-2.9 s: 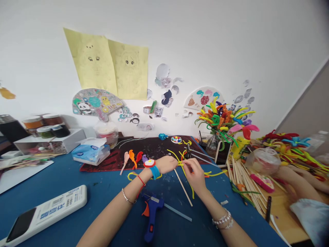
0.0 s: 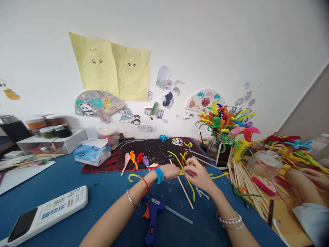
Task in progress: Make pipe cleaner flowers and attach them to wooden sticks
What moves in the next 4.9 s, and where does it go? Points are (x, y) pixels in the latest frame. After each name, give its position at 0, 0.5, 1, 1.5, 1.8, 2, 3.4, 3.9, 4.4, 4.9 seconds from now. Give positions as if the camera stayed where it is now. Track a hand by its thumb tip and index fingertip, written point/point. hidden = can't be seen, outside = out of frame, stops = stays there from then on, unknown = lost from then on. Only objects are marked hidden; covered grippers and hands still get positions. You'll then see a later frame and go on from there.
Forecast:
bunch of short yellow pipe cleaner pieces: (181, 172) (181, 168) (182, 165) (181, 175) (177, 161) (179, 158) (155, 136) (141, 119) (149, 127) (149, 130)
long yellow pipe cleaner: (134, 176) (134, 176) (134, 176) (134, 176) (134, 176) (134, 176) (131, 177) (164, 127) (172, 149) (170, 163)
left hand: (177, 177)/(175, 177) (180, 171)/(174, 171) (180, 170)/(173, 168) (181, 176)/(177, 175) (182, 165)/(182, 161) (184, 160)/(183, 160) (160, 132)/(154, 131) (146, 119)/(143, 123) (158, 128)/(150, 131) (152, 127)/(149, 131)
right hand: (187, 172)/(184, 172) (185, 167)/(183, 168) (190, 162)/(189, 163) (180, 167)/(178, 168) (183, 167)/(182, 164) (183, 167)/(182, 162) (136, 178)/(128, 175) (167, 125)/(162, 128) (166, 129)/(161, 128) (158, 136)/(157, 144)

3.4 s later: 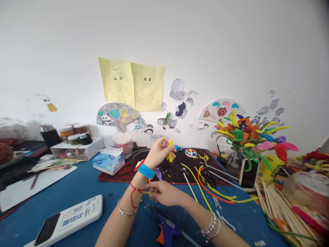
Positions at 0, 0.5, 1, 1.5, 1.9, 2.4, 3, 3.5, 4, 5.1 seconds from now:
bunch of short yellow pipe cleaner pieces: (171, 150) (158, 132) (165, 141) (165, 143) (168, 142) (177, 142) (180, 148) (179, 150) (181, 142) (179, 149)
long yellow pipe cleaner: (146, 193) (181, 142) (190, 169) (190, 186) (178, 168) (179, 162) (180, 168) (163, 150) (177, 165) (203, 152)
left hand: (177, 146)/(170, 145) (163, 133)/(159, 137) (175, 142)/(167, 146) (168, 140)/(166, 145) (171, 139)/(169, 143) (177, 140)/(177, 141) (180, 143)/(180, 147) (180, 143)/(181, 149) (182, 144)/(179, 146) (181, 143)/(181, 143)
right hand: (151, 194)/(143, 189) (184, 139)/(178, 141) (182, 143)/(176, 141) (174, 150)/(173, 158) (182, 145)/(178, 147) (182, 145)/(181, 146) (187, 146)/(186, 141) (186, 148)/(185, 142) stops

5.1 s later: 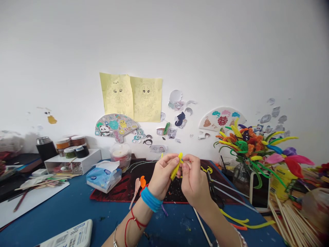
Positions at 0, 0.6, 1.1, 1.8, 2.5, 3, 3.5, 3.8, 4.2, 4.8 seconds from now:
bunch of short yellow pipe cleaner pieces: (177, 165) (181, 165) (181, 159) (166, 148) (173, 152) (173, 154) (173, 155) (180, 160) (176, 157) (177, 167)
long yellow pipe cleaner: (205, 170) (179, 181) (178, 179) (176, 157) (176, 156) (173, 155) (171, 154) (173, 156) (175, 158) (180, 162)
left hand: (180, 158)/(180, 158) (182, 162)/(180, 164) (179, 159)/(180, 158) (165, 150)/(164, 149) (172, 154)/(173, 153) (173, 155)/(174, 154) (173, 155)/(175, 156) (179, 159)/(180, 162) (175, 156)/(176, 158) (185, 166)/(178, 166)
right hand: (184, 165)/(182, 158) (186, 164)/(184, 157) (184, 165)/(181, 153) (183, 164)/(179, 168) (184, 164)/(179, 168) (184, 164)/(181, 170) (185, 165)/(180, 171) (185, 164)/(183, 174) (182, 164)/(181, 169) (184, 167)/(179, 166)

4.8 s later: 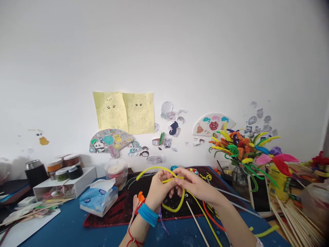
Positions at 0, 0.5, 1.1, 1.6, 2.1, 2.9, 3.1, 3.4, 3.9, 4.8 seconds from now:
bunch of short yellow pipe cleaner pieces: (171, 180) (168, 176) (174, 200) (170, 192) (167, 185) (169, 186) (170, 184) (173, 180) (171, 179) (182, 178)
long yellow pipe cleaner: (174, 174) (183, 166) (176, 189) (173, 189) (160, 172) (149, 179) (144, 175) (139, 173) (145, 172) (157, 176)
left hand: (178, 178)/(172, 179) (172, 174)/(166, 176) (182, 181)/(182, 188) (179, 178)/(178, 179) (170, 170)/(172, 176) (155, 164)/(155, 166) (150, 163)/(150, 164) (145, 162)/(144, 164) (151, 163)/(151, 165) (161, 171)/(161, 172)
right hand: (177, 179)/(173, 179) (179, 174)/(178, 176) (176, 175)/(175, 176) (178, 172)/(176, 171) (169, 182)/(168, 179) (175, 174)/(177, 177) (175, 174)/(178, 177) (176, 172)/(180, 174) (178, 173)/(178, 175) (184, 167)/(185, 170)

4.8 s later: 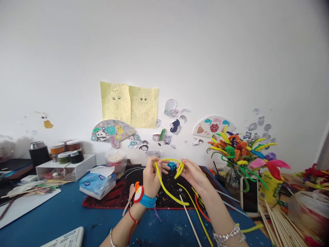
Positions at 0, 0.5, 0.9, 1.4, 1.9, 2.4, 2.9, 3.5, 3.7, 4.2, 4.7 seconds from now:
bunch of short yellow pipe cleaner pieces: (179, 169) (175, 171) (173, 169) (172, 164) (173, 168) (171, 168) (170, 168) (172, 170) (170, 172) stops
long yellow pipe cleaner: (157, 165) (167, 171) (166, 173) (160, 166) stops
left hand: (161, 161)/(161, 162) (170, 167)/(170, 168) (172, 167)/(171, 166) (169, 163)/(170, 164) (170, 165)/(171, 165) (169, 164)/(169, 165) (169, 163)/(168, 164) (171, 165)/(171, 167) (170, 165)/(171, 168) (170, 165)/(171, 167) (170, 165)/(171, 165)
right hand: (182, 160)/(183, 163) (177, 161)/(178, 166) (175, 162)/(174, 166) (174, 165)/(172, 165) (174, 168)/(166, 166) (173, 167)/(171, 174) (174, 166)/(171, 163) (176, 165)/(174, 163) (176, 165)/(176, 165) (174, 167)/(170, 169) (175, 166)/(170, 161)

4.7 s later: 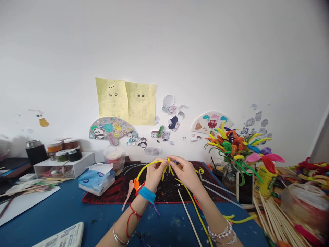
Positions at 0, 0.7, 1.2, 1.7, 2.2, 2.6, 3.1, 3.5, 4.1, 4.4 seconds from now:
long yellow pipe cleaner: (158, 161) (157, 162) (157, 162) (157, 160) (160, 162) (159, 161) (153, 166) (152, 167) (156, 166) (158, 162)
right hand: (172, 162)/(167, 157) (171, 163)/(167, 162) (172, 163)/(171, 162) (169, 164)/(168, 165) (177, 162)/(172, 160) (173, 164)/(170, 166) (174, 162)/(169, 165) (174, 164)/(167, 163) (174, 161)/(170, 161) (174, 161)/(170, 162)

